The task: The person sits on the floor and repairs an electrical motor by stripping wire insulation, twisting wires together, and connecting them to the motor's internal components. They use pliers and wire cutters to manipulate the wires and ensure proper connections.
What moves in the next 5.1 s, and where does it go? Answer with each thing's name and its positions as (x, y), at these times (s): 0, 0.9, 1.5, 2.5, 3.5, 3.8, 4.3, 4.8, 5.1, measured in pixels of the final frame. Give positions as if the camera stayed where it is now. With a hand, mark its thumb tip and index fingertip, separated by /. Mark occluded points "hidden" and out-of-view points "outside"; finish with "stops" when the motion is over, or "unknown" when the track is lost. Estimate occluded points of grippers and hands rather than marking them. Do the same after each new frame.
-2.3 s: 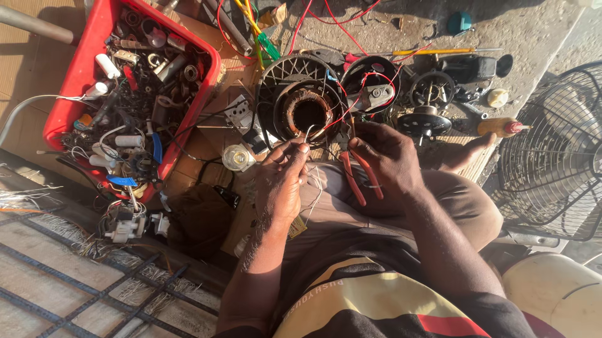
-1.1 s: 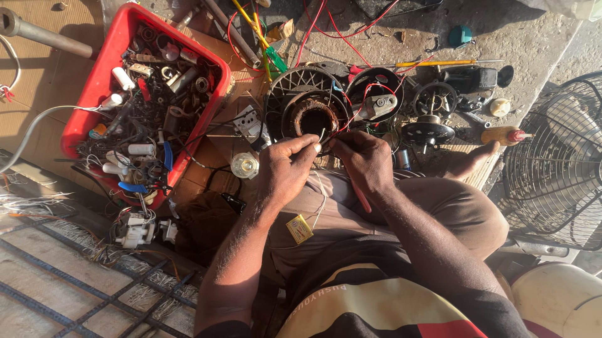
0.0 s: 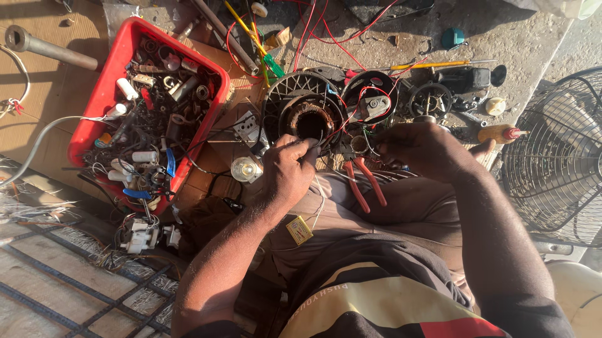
white thread: (320, 188) (311, 187) (317, 204) (317, 200) stops
bunch of red motor lead wires: (342, 122) (344, 121) (349, 114) (344, 124) (345, 123) (345, 112) stops
left hand: (315, 151)/(315, 141) (291, 152)/(288, 125) (342, 161)/(344, 112) (322, 153)/(317, 133) (326, 146)/(329, 140) (326, 149)/(326, 143) (308, 158)/(318, 141) (306, 157)/(316, 140) (313, 158)/(321, 145)
right hand: (381, 148)/(372, 139) (444, 221)/(430, 206) (453, 193)/(398, 193) (427, 120)/(424, 100) (355, 153)/(352, 140) (335, 144)/(328, 134) (336, 142)/(334, 135) stops

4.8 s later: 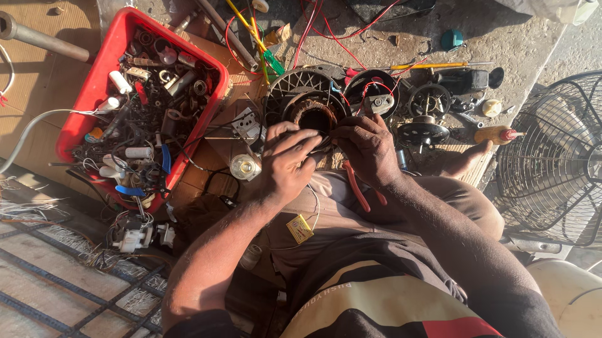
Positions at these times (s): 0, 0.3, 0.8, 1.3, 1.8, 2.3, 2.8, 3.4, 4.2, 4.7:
white thread: (314, 195) (316, 197) (317, 197) (317, 198) (335, 135) (338, 132) (340, 129) (338, 133) (343, 126) (335, 134)
bunch of red motor lead wires: (346, 109) (347, 109) (346, 120) (346, 121) (346, 124) (345, 128) (347, 125) (343, 130) (352, 124) (343, 129)
left hand: (306, 156)/(317, 138) (313, 156)/(321, 143) (326, 146)/(327, 137) (326, 147)/(328, 140) (332, 144)/(331, 140) (333, 145)/(333, 138) (334, 145)/(334, 137) (334, 144)/(332, 139) stops
right hand: (339, 141)/(335, 133) (338, 140)/(335, 132) (330, 166)/(335, 153) (349, 156)/(343, 151) (339, 122)/(340, 115) (342, 112)/(344, 107) (346, 112)/(350, 104) (329, 112)/(332, 109) (339, 94)/(328, 81) (346, 123)/(337, 117)

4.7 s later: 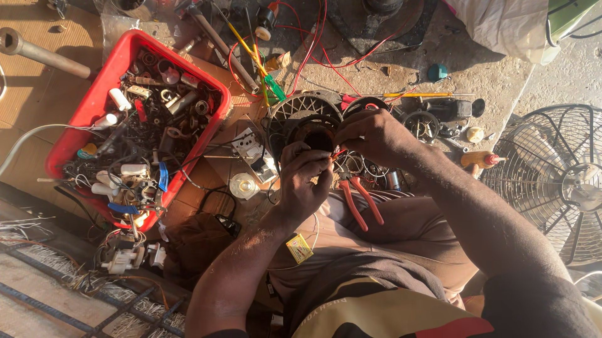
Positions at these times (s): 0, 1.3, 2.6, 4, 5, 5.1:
white thread: (334, 156) (335, 153) (316, 214) (316, 220) hidden hidden
bunch of red motor lead wires: (341, 151) (343, 149) (354, 124) (352, 133) (303, 146) (302, 144)
left hand: (329, 166)/(330, 163) (329, 163)/(330, 161) (349, 128)/(341, 118) (341, 134)/(341, 128) (309, 120)/(307, 106) (309, 116)/(309, 103)
right hand: (344, 146)/(335, 140) (343, 144)/(333, 137) (361, 123)/(363, 116) (357, 123)/(350, 112) (310, 128)/(303, 109) (309, 127)/(300, 110)

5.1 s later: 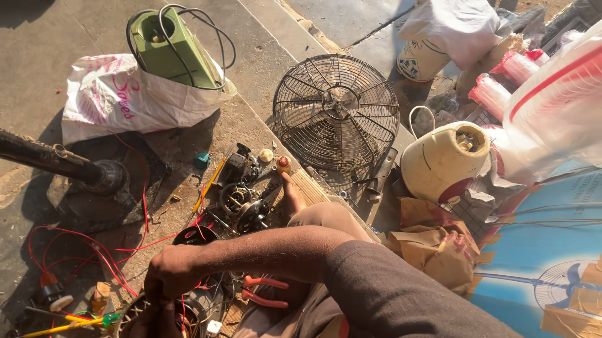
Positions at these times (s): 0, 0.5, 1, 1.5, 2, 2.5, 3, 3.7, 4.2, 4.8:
white thread: hidden hidden hidden hidden outside (199, 291) (202, 292) (208, 307) (203, 302) (220, 291)
bunch of red motor lead wires: (183, 315) hidden hidden hidden hidden (194, 285) (200, 288) (207, 292) (203, 290) (192, 276)
left hand: (166, 288)/(154, 283) (175, 296)/(180, 280) (177, 287)/(182, 272) (194, 285)/(185, 281) (194, 285)/(181, 292) (196, 298)/(190, 301) (202, 298)/(194, 295) (215, 311)/(199, 303) (199, 301)/(193, 301) (203, 303)/(197, 302)
right hand: (161, 310)/(140, 312) (184, 284)/(182, 282) (191, 279)/(182, 287) (191, 283)/(181, 288) (193, 290)/(183, 291) (206, 284)/(193, 284) (205, 282)/(195, 286) (205, 284)/(197, 288) (205, 285)/(196, 287) (226, 299)/(209, 299)

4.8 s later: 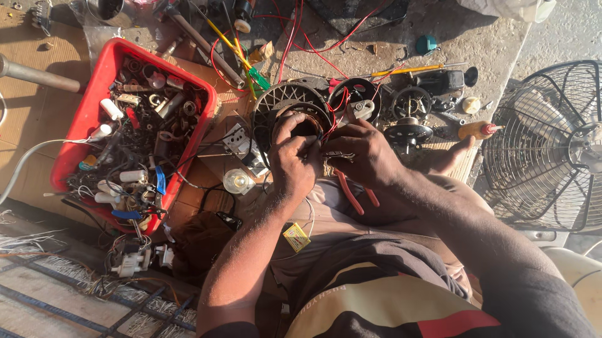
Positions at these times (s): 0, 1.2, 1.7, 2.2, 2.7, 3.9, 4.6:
white thread: (335, 155) (310, 208) (311, 209) (311, 211) (312, 213) (312, 171) (308, 176)
bunch of red motor lead wires: (332, 122) (335, 107) (335, 104) (335, 103) (331, 105) (318, 134) (308, 141)
left hand: (315, 146)/(315, 141) (310, 156)/(314, 140) (313, 152)/(316, 141) (318, 150)/(318, 142) (320, 149)/(320, 142) (301, 164)/(302, 158) (293, 167)/(295, 165)
right hand: (332, 164)/(327, 151) (321, 143)/(319, 137) (328, 142)/(320, 132) (326, 146)/(321, 136) (327, 144)/(321, 138) (318, 183)/(322, 182) (322, 196)/(318, 191)

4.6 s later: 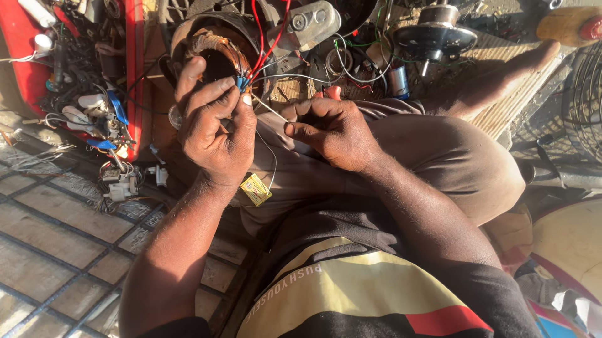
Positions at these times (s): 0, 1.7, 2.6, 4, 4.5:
white thread: (269, 108) hidden (264, 57) (259, 139) (275, 127)
bunch of red motor lead wires: (262, 54) (267, 22) (273, 53) (286, 20) (286, 20)
left hand: (244, 98)/(242, 97) (245, 50)/(241, 43) (273, 72)/(265, 75) (238, 65)/(232, 48) (266, 46)/(262, 37)
right hand: (291, 132)/(289, 124) (282, 112)/(289, 102) (257, 30)/(256, 15) (361, 75)/(357, 69) (369, 72)/(370, 68)

